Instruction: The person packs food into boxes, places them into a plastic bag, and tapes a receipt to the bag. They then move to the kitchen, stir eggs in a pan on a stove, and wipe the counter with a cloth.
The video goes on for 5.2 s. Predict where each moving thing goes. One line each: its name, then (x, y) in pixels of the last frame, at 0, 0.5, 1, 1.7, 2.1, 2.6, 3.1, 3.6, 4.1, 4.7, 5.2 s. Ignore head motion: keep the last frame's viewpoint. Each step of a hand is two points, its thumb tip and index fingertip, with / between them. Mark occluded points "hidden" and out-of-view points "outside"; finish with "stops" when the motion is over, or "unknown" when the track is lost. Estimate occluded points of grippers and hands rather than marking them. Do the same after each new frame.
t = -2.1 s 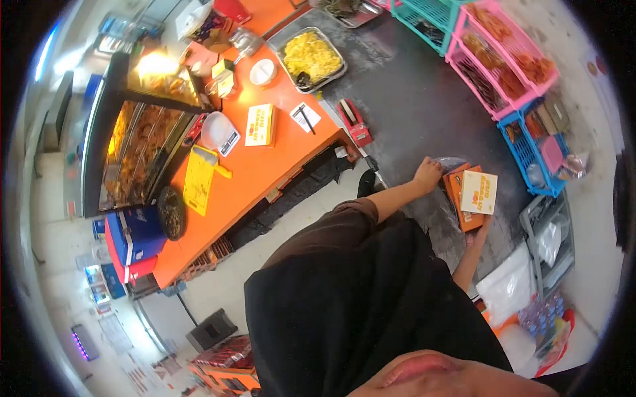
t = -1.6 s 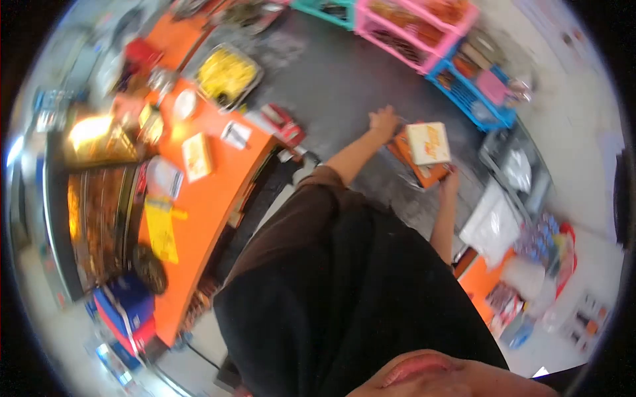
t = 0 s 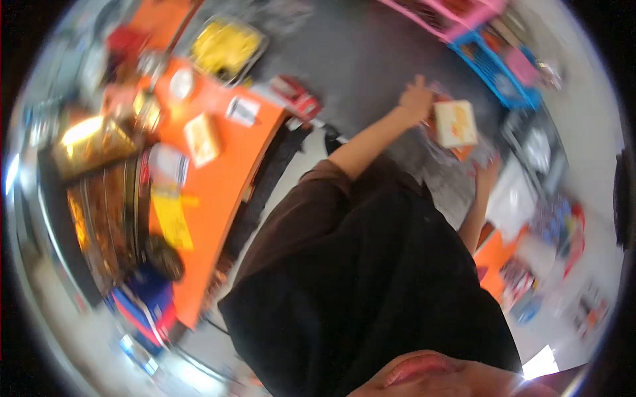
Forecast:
small cream food box: (455, 123) (455, 123) (453, 123) (468, 138) stops
orange food boxes: (452, 137) (452, 137) (444, 121) (469, 143) stops
clear plastic bag: (452, 144) (450, 128) (457, 123) (488, 135) (495, 146) (485, 151) (495, 148) (489, 151) (485, 146) (483, 146) (494, 140)
small clear wrapped packet: hidden hidden hidden hidden hidden hidden (568, 164) (576, 177) (551, 157) (567, 166) (458, 107)
left hand: (426, 107)/(429, 92) (436, 101)/(469, 94) (441, 106)/(461, 88) (495, 115)/(503, 74) (498, 116)/(499, 91) (484, 115)/(480, 99) (488, 117)/(485, 99) (482, 127)/(479, 109) (482, 113)/(475, 97) (482, 107)/(474, 92) (487, 117)/(482, 75)
right hand: (472, 161)/(496, 150) (498, 144)/(494, 153) (452, 134)/(483, 119) (506, 168)/(509, 164) (549, 153)/(551, 147) (542, 152)/(546, 149) (568, 159)/(574, 161) (575, 185)/(578, 181) (547, 156)/(549, 155) (566, 160)/(565, 159) (463, 128)/(457, 118)

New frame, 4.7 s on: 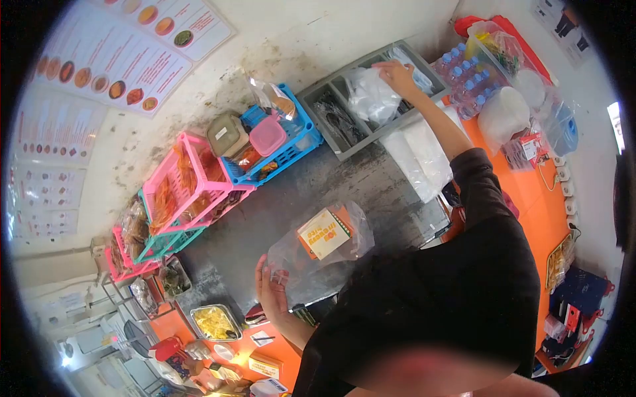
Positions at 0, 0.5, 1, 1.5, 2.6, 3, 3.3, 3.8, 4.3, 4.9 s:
small cream food box: (324, 233) (324, 233) (324, 233) (324, 233) (315, 243) (321, 240) (336, 264) (355, 213) (354, 203) (357, 212)
orange food boxes: (328, 233) (328, 233) (328, 233) (328, 233) (313, 256) (321, 245) (356, 278) (354, 200) (358, 209) (357, 214)
clear plastic bag: (320, 243) (307, 246) (311, 266) (310, 260) (318, 239) (323, 241) (345, 258) (355, 209) (360, 209) (356, 213)
small clear wrapped packet: (390, 69) (278, 263) hidden hidden hidden hidden hidden hidden hidden hidden
left hand: (267, 269)/(262, 258) (269, 278)/(242, 262) (271, 282)/(247, 263) (290, 294)/(255, 270) (345, 252)/(313, 231) (313, 233)/(321, 223) (349, 254)/(349, 243) (353, 212)/(360, 196) (364, 215)/(363, 202) (358, 217)/(353, 210)
right hand: (381, 73)/(381, 72) (294, 268)/(289, 262) (316, 263)/(317, 252) (353, 245)/(334, 219) (320, 208)/(316, 208) (310, 248)/(302, 242) (285, 264)/(283, 261) (372, 234)/(366, 230) (330, 125)/(331, 122) (356, 130)/(355, 129)

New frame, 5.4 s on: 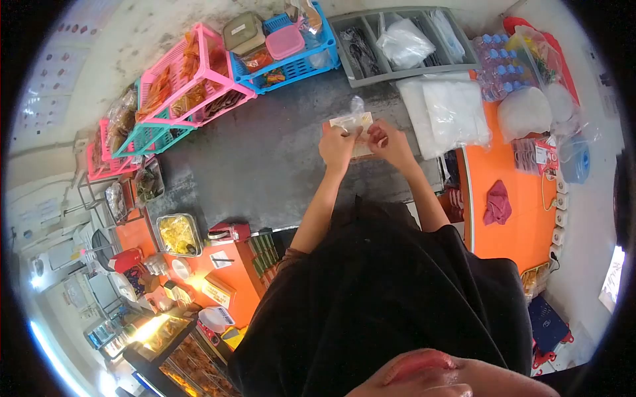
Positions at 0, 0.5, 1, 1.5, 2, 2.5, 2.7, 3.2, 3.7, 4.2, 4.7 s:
white paper receipt: (221, 260) (221, 260) (221, 260) (221, 260) (221, 260) (221, 260) (221, 260) (221, 260) (221, 260) (221, 260) (210, 269)
strip of clear tape: hidden hidden hidden hidden hidden hidden hidden hidden hidden (232, 254) (180, 278)
left hand: (357, 131)/(343, 124) (354, 145)/(348, 131) (354, 149)/(354, 139) (355, 148)/(356, 141) (357, 149)/(355, 142) (361, 137)/(358, 128) (361, 136)/(355, 126) (278, 198)/(268, 192) (232, 290)/(230, 287) (218, 265)/(212, 270) (196, 281)/(190, 275)
right hand: (369, 142)/(372, 130) (369, 138)/(378, 132) (366, 130)/(384, 113) (366, 134)/(378, 113) (367, 132)/(377, 110) (377, 131)/(363, 109) (378, 127)/(371, 107) (259, 180)/(256, 176) (228, 244)/(233, 245) (230, 253)/(235, 256) (181, 276)/(180, 274)

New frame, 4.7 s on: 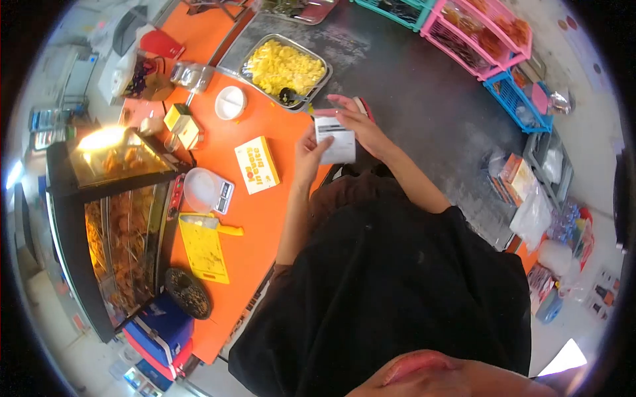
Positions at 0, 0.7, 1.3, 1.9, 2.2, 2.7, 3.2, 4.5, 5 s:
white paper receipt: (336, 140) (358, 158) (362, 169) (338, 165) (332, 165) (339, 131) (507, 168) (517, 179) (526, 207)
strip of clear tape: (326, 112) hidden hidden hidden (374, 138) (382, 146) (518, 199) (526, 200) (543, 224)
left hand: (329, 137)/(326, 123) (360, 152)/(362, 139) (368, 146)/(370, 142) (338, 153)/(340, 147) (329, 160)/(330, 150) (352, 137)/(348, 119) (532, 157)/(534, 153) (537, 179)/(539, 174) (549, 205)/(550, 202)
right hand: (343, 112)/(328, 108) (404, 119)/(370, 112) (383, 147)/(371, 123) (381, 133)/(380, 131) (377, 137)/(377, 137) (393, 152)/(393, 150) (516, 201)/(514, 200) (528, 206)/(520, 207) (544, 226)/(542, 227)

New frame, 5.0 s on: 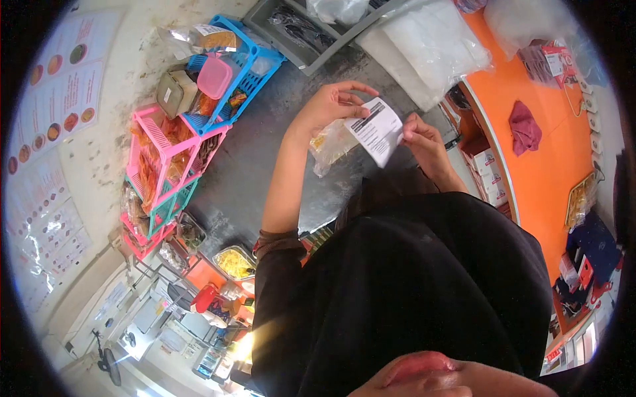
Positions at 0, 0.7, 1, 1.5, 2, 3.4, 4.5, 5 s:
small cream food box: (331, 143) (331, 143) (331, 143) (335, 115) (444, 139) (579, 155) (572, 144) (572, 144)
orange food boxes: (341, 132) (341, 132) (335, 127) (326, 120) (446, 140) (570, 159) (561, 144) (561, 144)
clear plastic bag: (333, 146) (333, 146) (333, 146) (331, 123) (454, 144) (579, 162) (571, 149) (571, 149)
white paper receipt: (376, 130) (355, 122) (352, 122) (352, 110) (480, 150) (591, 189) (587, 189) (581, 187)
strip of clear tape: (400, 136) (371, 138) (369, 141) hidden hidden hidden hidden hidden
left hand: (366, 116)/(370, 93) (341, 110)/(344, 91) (327, 106)/(331, 90) (303, 138)/(310, 142) (405, 142)/(408, 147) (583, 152)/(581, 143) (582, 190)/(591, 183) (580, 188)/(585, 183)
right hand: (405, 135)/(405, 138) (367, 144)/(371, 149) (368, 142)/(377, 138) (325, 156)/(310, 136) (486, 193)/(483, 181) (594, 186)/(605, 181) (572, 196)/(570, 196) (570, 196)/(568, 196)

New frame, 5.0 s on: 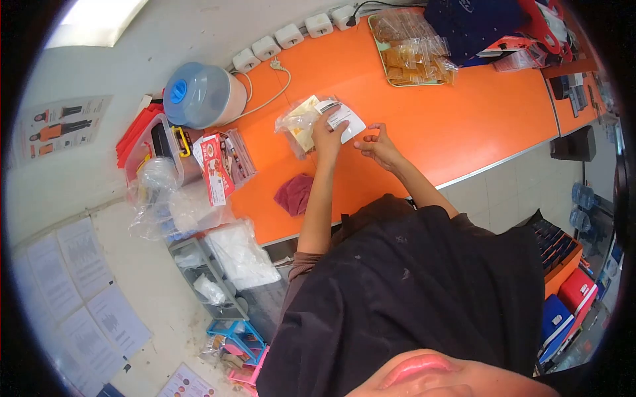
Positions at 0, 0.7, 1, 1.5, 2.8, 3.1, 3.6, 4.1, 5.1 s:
white paper receipt: (344, 121) (334, 116) (335, 117) (330, 110) hidden hidden hidden hidden hidden
maroon cloth: (294, 194) (294, 194) (294, 194) (294, 194) hidden hidden hidden (302, 200) (533, 134)
left hand: (345, 125)/(338, 110) (337, 125)/(334, 115) (337, 130)/(333, 115) (331, 130)/(329, 118) unknown
right hand: (358, 145)/(370, 127) (359, 144)/(371, 122) (350, 140)/(361, 119) (344, 126)/(363, 109) unknown

